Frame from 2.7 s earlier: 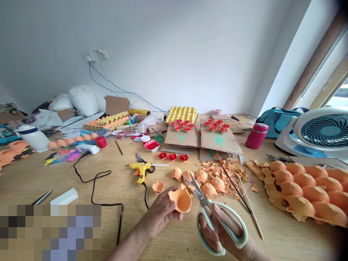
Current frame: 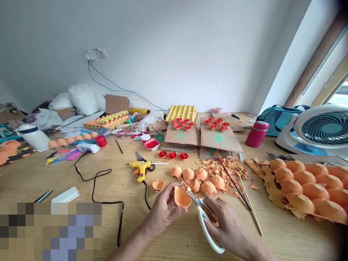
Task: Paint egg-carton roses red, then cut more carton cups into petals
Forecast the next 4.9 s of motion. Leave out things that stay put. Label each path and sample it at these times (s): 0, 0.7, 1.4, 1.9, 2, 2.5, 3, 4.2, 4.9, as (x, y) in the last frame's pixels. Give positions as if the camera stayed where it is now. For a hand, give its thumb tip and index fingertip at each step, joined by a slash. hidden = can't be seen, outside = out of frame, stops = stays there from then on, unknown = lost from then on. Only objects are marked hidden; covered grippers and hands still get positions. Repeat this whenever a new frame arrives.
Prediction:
left hand: (187, 208)/(183, 191) (186, 211)/(183, 193) (180, 197)/(182, 184) (184, 203)/(183, 186) (185, 206)/(184, 188) (183, 201)/(184, 184) (176, 194)/(181, 185) (176, 193)/(182, 189) (175, 192)/(182, 190)
right hand: (201, 217)/(209, 222) (200, 214)/(207, 218) (198, 211)/(208, 221) (196, 213)/(204, 222) (196, 214)/(203, 222) (196, 211)/(205, 221) (196, 215)/(204, 219) stops

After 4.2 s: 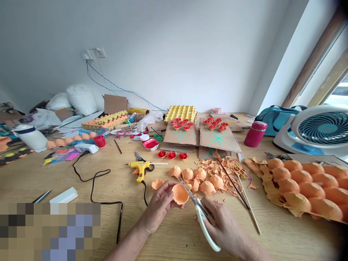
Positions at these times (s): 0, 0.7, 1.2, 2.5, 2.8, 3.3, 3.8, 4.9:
white-handled scissors: (198, 207) (198, 208) (205, 196) stops
orange egg-carton cup: (180, 194) (181, 197) (163, 175) (167, 188) stops
small trimmed orange carton cup: (157, 184) (157, 184) (157, 184) (157, 184) (157, 184) (158, 176) stops
left hand: (175, 192)/(181, 188) (174, 192)/(181, 190) (159, 177)/(163, 167) (159, 196)/(166, 180) (152, 194)/(166, 178) (156, 181)/(163, 171) (172, 206)/(179, 186) (171, 195)/(173, 179)
right hand: (198, 214)/(206, 221) (196, 216)/(205, 222) (200, 202)/(208, 214) (200, 203)/(204, 215) (201, 205)/(205, 216) (201, 204)/(206, 215) (203, 202)/(209, 213) (204, 203)/(210, 209)

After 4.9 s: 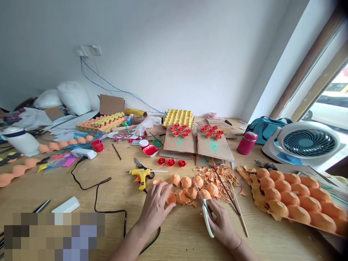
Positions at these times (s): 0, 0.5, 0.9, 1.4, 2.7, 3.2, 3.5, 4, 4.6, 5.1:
white-handled scissors: (204, 205) (206, 204) (214, 195) (214, 198) (215, 202) (203, 211) (207, 206) (209, 203) (209, 205) (215, 204)
orange egg-carton cup: (183, 197) (186, 197) (197, 210) (198, 211) (197, 218) (184, 205) (191, 202) (196, 209) (197, 210) (185, 206)
left hand: (172, 203)/(175, 188) (177, 206)/(183, 208) (198, 214)/(197, 217) (195, 221)/(200, 223) (191, 214)/(195, 208) (180, 199)/(186, 198) (183, 202)/(187, 198) (192, 211)/(190, 204) (199, 224)/(193, 201) (181, 206)/(187, 204)
right hand: (202, 211)/(207, 216) (203, 210)/(208, 217) (208, 208)/(205, 202) (206, 212)/(205, 205) (206, 214)/(206, 214) (202, 223)/(205, 224) (204, 216)/(205, 220) (205, 214)/(203, 215) (204, 218)/(202, 212) (208, 214)/(205, 212)

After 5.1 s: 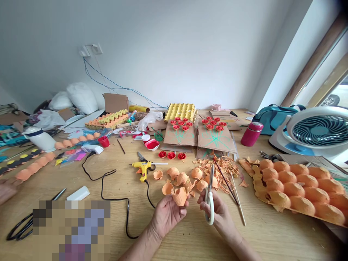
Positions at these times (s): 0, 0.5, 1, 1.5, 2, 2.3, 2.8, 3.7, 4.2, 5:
white-handled scissors: (210, 194) (202, 199) (201, 198) (196, 201) (194, 205) (193, 205) (195, 203) (196, 204) stops
orange egg-carton cup: (180, 196) (184, 193) (182, 189) (179, 188) (177, 195) (180, 199) (182, 198) (183, 200) (181, 196) (183, 197)
left hand: (176, 195)/(183, 193) (179, 195)/(179, 193) (182, 196)/(181, 200) (179, 198)/(179, 192) (178, 199)/(172, 187) (181, 201)/(176, 192) (184, 202)/(179, 189) (184, 204)/(179, 191) (182, 204)/(177, 188) (183, 205)/(180, 189)
right hand: (202, 203)/(201, 201) (198, 207)/(199, 210) (198, 206)/(201, 209) (194, 213)/(198, 213) (191, 215)/(195, 215) (192, 215)/(195, 215) (195, 212)/(199, 214) (198, 212)/(203, 217) stops

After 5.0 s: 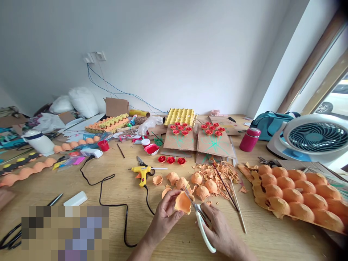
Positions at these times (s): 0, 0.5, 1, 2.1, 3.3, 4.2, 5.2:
orange egg-carton cup: (183, 202) (181, 200) (181, 200) (184, 206) (185, 205) (179, 195) (182, 204)
left hand: (183, 211)/(180, 195) (178, 207)/(178, 194) (177, 207)/(178, 193) (178, 206)/(181, 198) (187, 215)/(183, 201) (174, 200)/(176, 190) (177, 200)/(181, 197)

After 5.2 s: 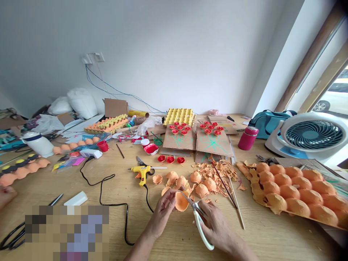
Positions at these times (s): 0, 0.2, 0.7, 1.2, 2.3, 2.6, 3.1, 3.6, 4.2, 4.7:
left hand: (176, 198)/(181, 195) (175, 197)/(180, 196) (181, 209)/(183, 197) (180, 206)/(181, 193) (178, 202)/(182, 195) (182, 208)/(182, 194) (185, 211)/(185, 197) (182, 208)/(183, 194) (175, 199)/(180, 192) (182, 205)/(186, 197)

